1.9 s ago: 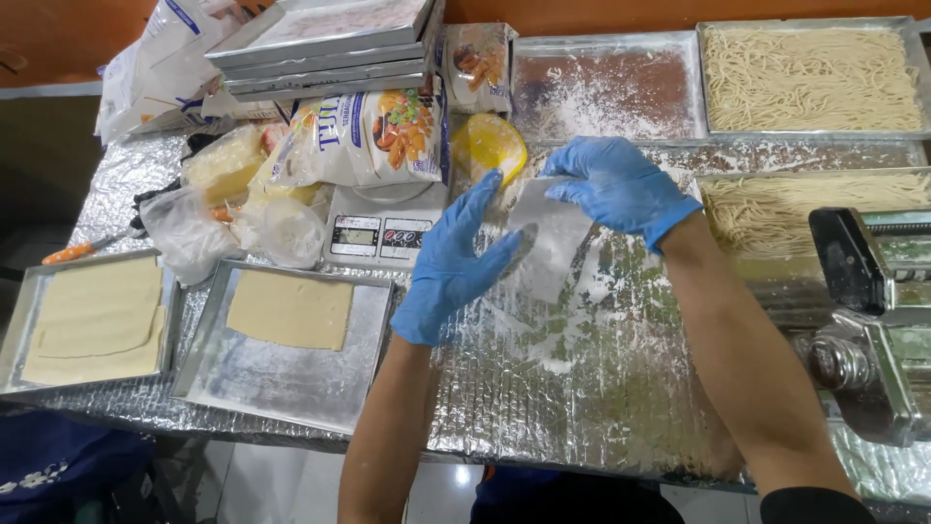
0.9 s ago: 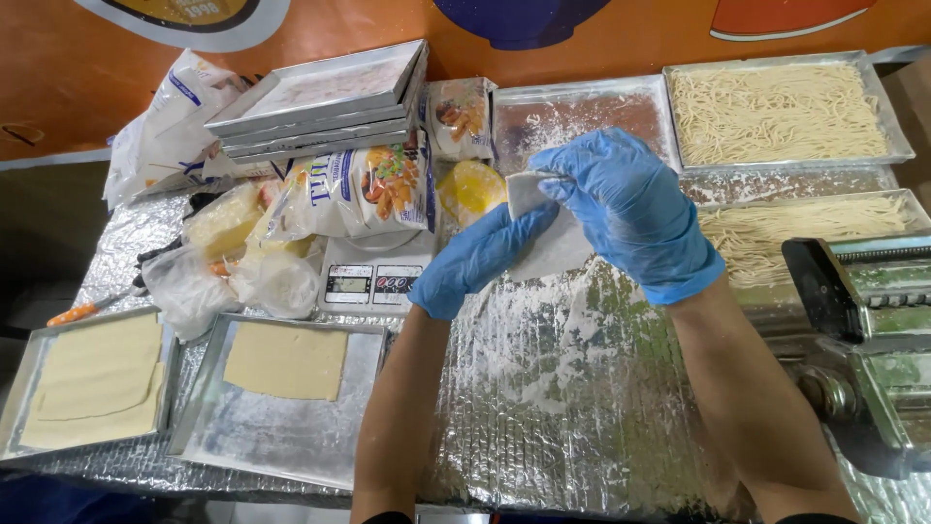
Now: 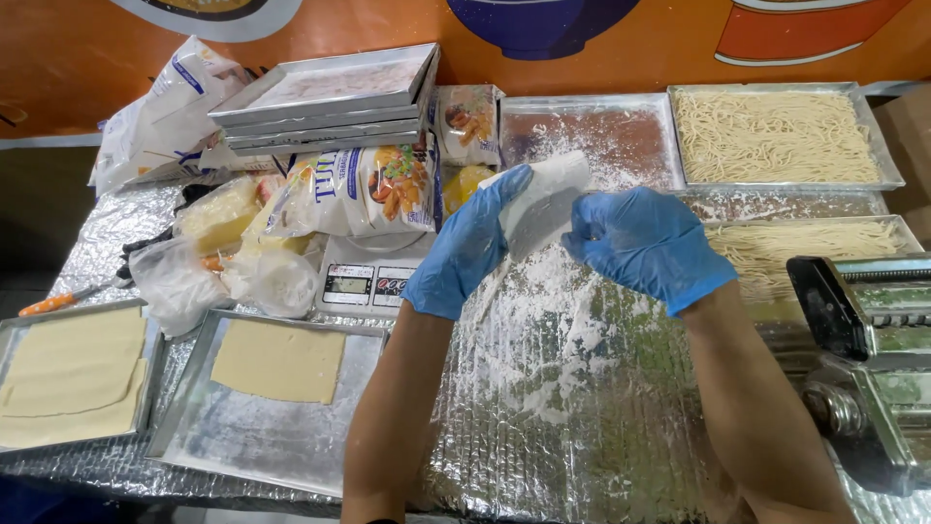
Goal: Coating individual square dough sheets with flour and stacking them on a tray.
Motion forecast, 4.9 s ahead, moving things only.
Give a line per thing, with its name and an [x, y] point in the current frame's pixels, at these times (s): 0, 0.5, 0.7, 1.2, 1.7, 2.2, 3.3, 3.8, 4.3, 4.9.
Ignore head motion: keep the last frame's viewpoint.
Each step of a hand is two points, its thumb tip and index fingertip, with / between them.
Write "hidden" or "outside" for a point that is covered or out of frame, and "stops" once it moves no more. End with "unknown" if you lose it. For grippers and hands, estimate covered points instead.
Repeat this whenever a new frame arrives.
flour-coated white dough sheet: [543, 204] [530, 206] [535, 209] [545, 212] [557, 261] [560, 272] [556, 251] [560, 258] [541, 194] [530, 206]
left hand: [530, 167]/[528, 180] [526, 160]/[529, 171] [529, 168]/[531, 181] [535, 166]/[544, 185] [522, 165]/[577, 191] [581, 264]/[559, 231] [527, 213]/[563, 222] [533, 234]/[564, 216] [523, 188]/[531, 165] [522, 166]/[536, 179]
right hand: [572, 241]/[569, 226] [565, 234]/[555, 214] [546, 248]/[536, 228] [532, 245]/[517, 229] [540, 221]/[531, 219] [537, 213]/[534, 218] [565, 201]/[546, 200] [553, 207]/[542, 212] [514, 230]/[525, 216] [540, 265]/[539, 270]

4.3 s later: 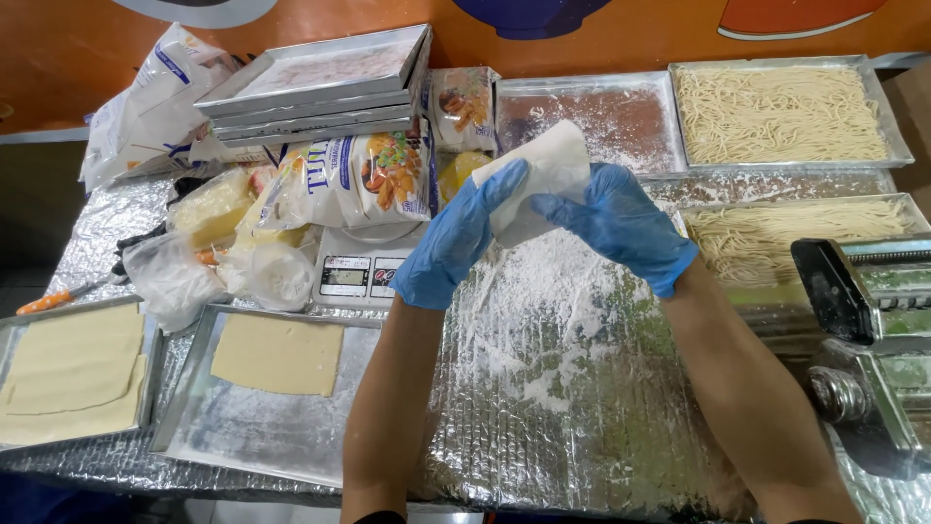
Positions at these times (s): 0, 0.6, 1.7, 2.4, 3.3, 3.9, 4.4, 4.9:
flour-coated white dough sheet: [538, 178] [527, 190] [550, 200] [544, 203] [539, 198] [555, 254] [562, 277] [550, 232]
left hand: [519, 172]/[528, 147] [517, 149]/[532, 162] [500, 161]/[525, 166] [515, 166]/[535, 180] [521, 147]/[540, 167] [532, 218]/[547, 210] [553, 256]/[566, 249] [542, 208]/[551, 206]
right hand: [510, 216]/[522, 201] [538, 251]/[537, 256] [517, 266]/[520, 274] [547, 273]/[539, 286] [549, 271]/[537, 285] [546, 178]/[539, 167] [535, 220]/[513, 215] [564, 177]/[529, 162]

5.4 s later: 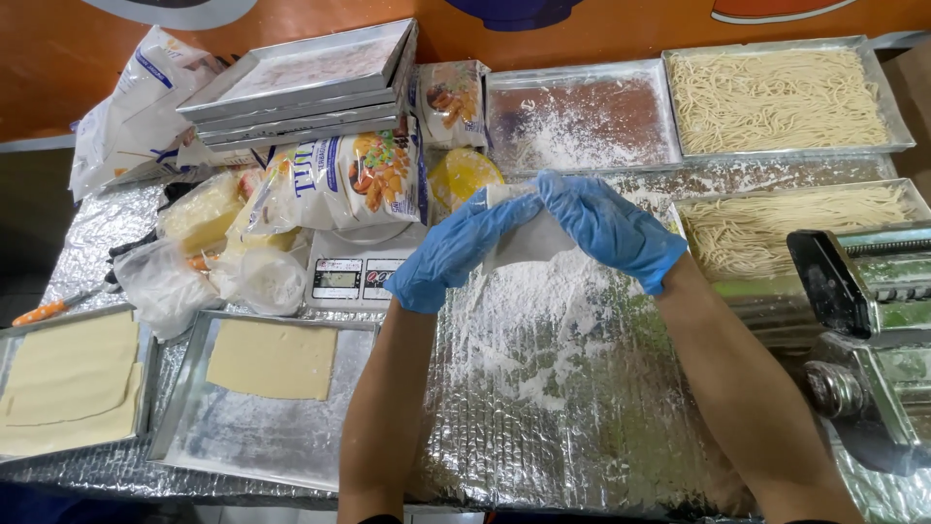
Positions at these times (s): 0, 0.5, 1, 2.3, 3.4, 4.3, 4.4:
flour-coated white dough sheet: [529, 233] [525, 188] [524, 190] [529, 199] [543, 220] [480, 154] [470, 154]
left hand: [507, 226]/[523, 193] [511, 155]/[508, 165] [512, 154]/[528, 162] [516, 158]/[525, 166] [521, 154]/[541, 164] [433, 127]/[466, 119] [413, 134]/[449, 122]
right hand: [545, 178]/[512, 180] [502, 212]/[500, 201] [507, 227]/[497, 219] [551, 156]/[557, 145] [531, 186]/[522, 182] [523, 252]/[516, 280] [503, 241]/[494, 276]

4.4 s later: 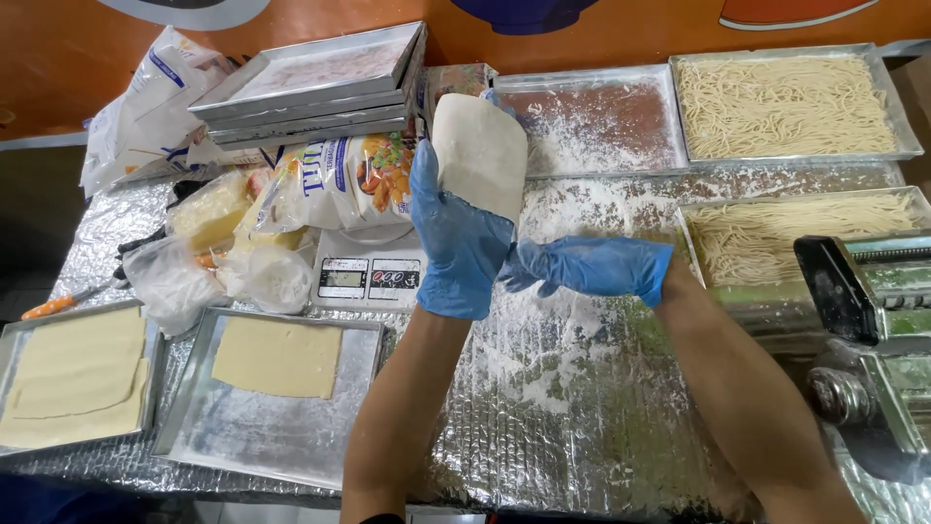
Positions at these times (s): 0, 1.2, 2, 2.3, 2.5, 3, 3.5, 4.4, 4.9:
flour-coated white dough sheet: [480, 156] [557, 219] [521, 189] [532, 189] [534, 211] [543, 235] [534, 174] [518, 193] [537, 201]
left hand: [424, 136]/[459, 124] [530, 171]/[542, 186] [509, 171]/[509, 175] [533, 166]/[537, 178] [518, 162]/[540, 183] [523, 167]/[558, 186] [506, 163]/[525, 162] [508, 158]/[514, 162] [518, 153]/[547, 178]
right hand: [512, 243]/[502, 278] [520, 197]/[524, 188] [546, 267]/[537, 259] [532, 204]/[525, 219] [539, 194]/[534, 217] [513, 212]/[521, 230] [579, 133]/[571, 127] [546, 198]/[545, 195] [519, 245]/[513, 248]

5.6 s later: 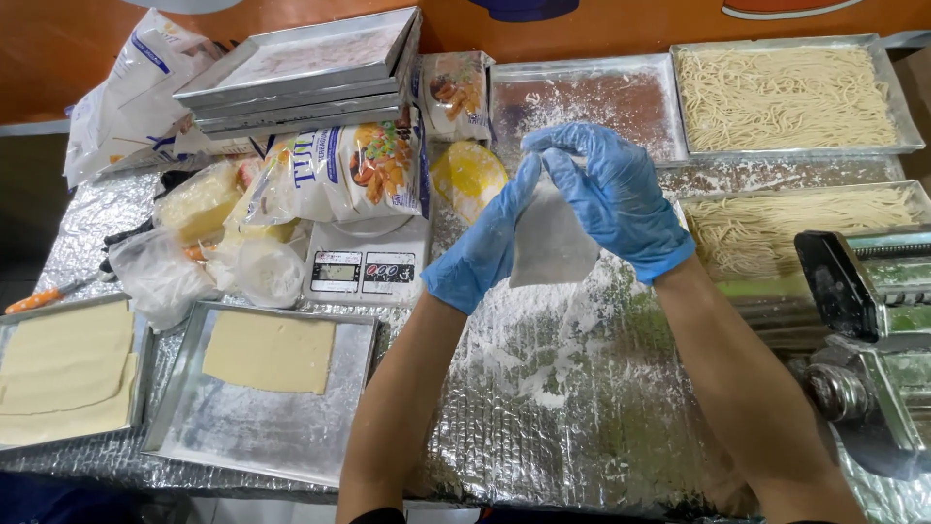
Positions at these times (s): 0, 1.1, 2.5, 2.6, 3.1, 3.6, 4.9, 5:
flour-coated white dough sheet: [550, 233] [519, 179] [528, 183] [531, 188] [541, 180] [536, 185] [511, 178] [508, 170]
left hand: [552, 159]/[575, 160] [500, 132]/[504, 144] [526, 142]/[546, 154] [536, 138]/[557, 154] [514, 145]/[563, 180] [501, 152]/[525, 175] [502, 129]/[517, 136] [482, 123]/[507, 126]
right hand: [537, 158]/[525, 156] [509, 211]/[496, 198] [528, 216]/[526, 222] [549, 195]/[548, 198] [536, 217]/[519, 225] [507, 234]/[503, 252] [538, 242]/[538, 249] [556, 265]/[561, 268]

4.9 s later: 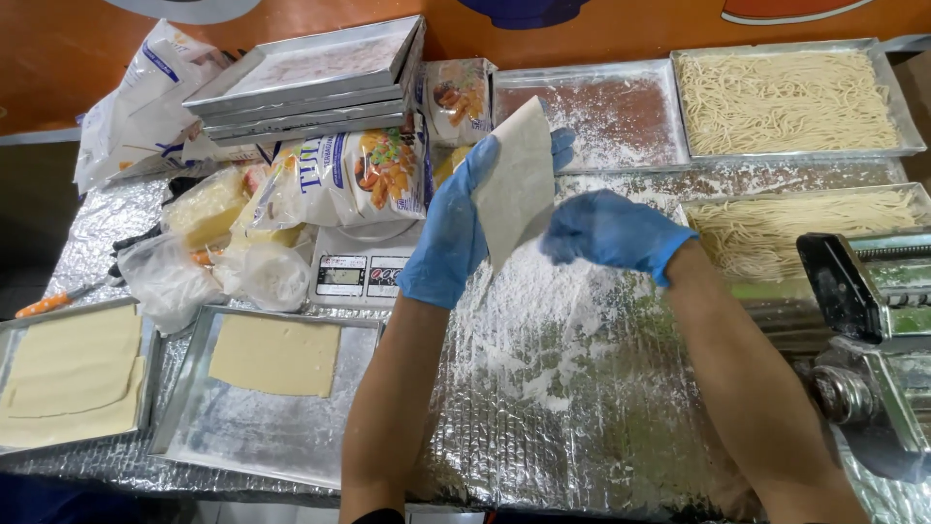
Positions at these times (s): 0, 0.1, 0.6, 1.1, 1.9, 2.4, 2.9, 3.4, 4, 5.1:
flour-coated white dough sheet: [515, 182] [512, 173] [542, 223] [549, 240] [537, 176] [523, 179] [557, 202] [554, 210] [505, 183] [546, 225]
left hand: [506, 134]/[521, 140] [486, 128]/[511, 130] [541, 149]/[546, 168] [517, 150]/[595, 188] [514, 139]/[530, 144] [503, 145]/[550, 133] [519, 161]/[545, 174] [520, 159]/[535, 154] [480, 117]/[552, 127] [524, 153]/[542, 166]
right hand: [542, 245]/[542, 251] [560, 268]/[565, 271] [532, 209]/[523, 212] [527, 224]/[516, 236] [521, 196]/[523, 189] [535, 217]/[530, 227] [509, 247]/[497, 248] [602, 118]/[601, 106] [528, 224]/[521, 234] [550, 173]/[542, 171]

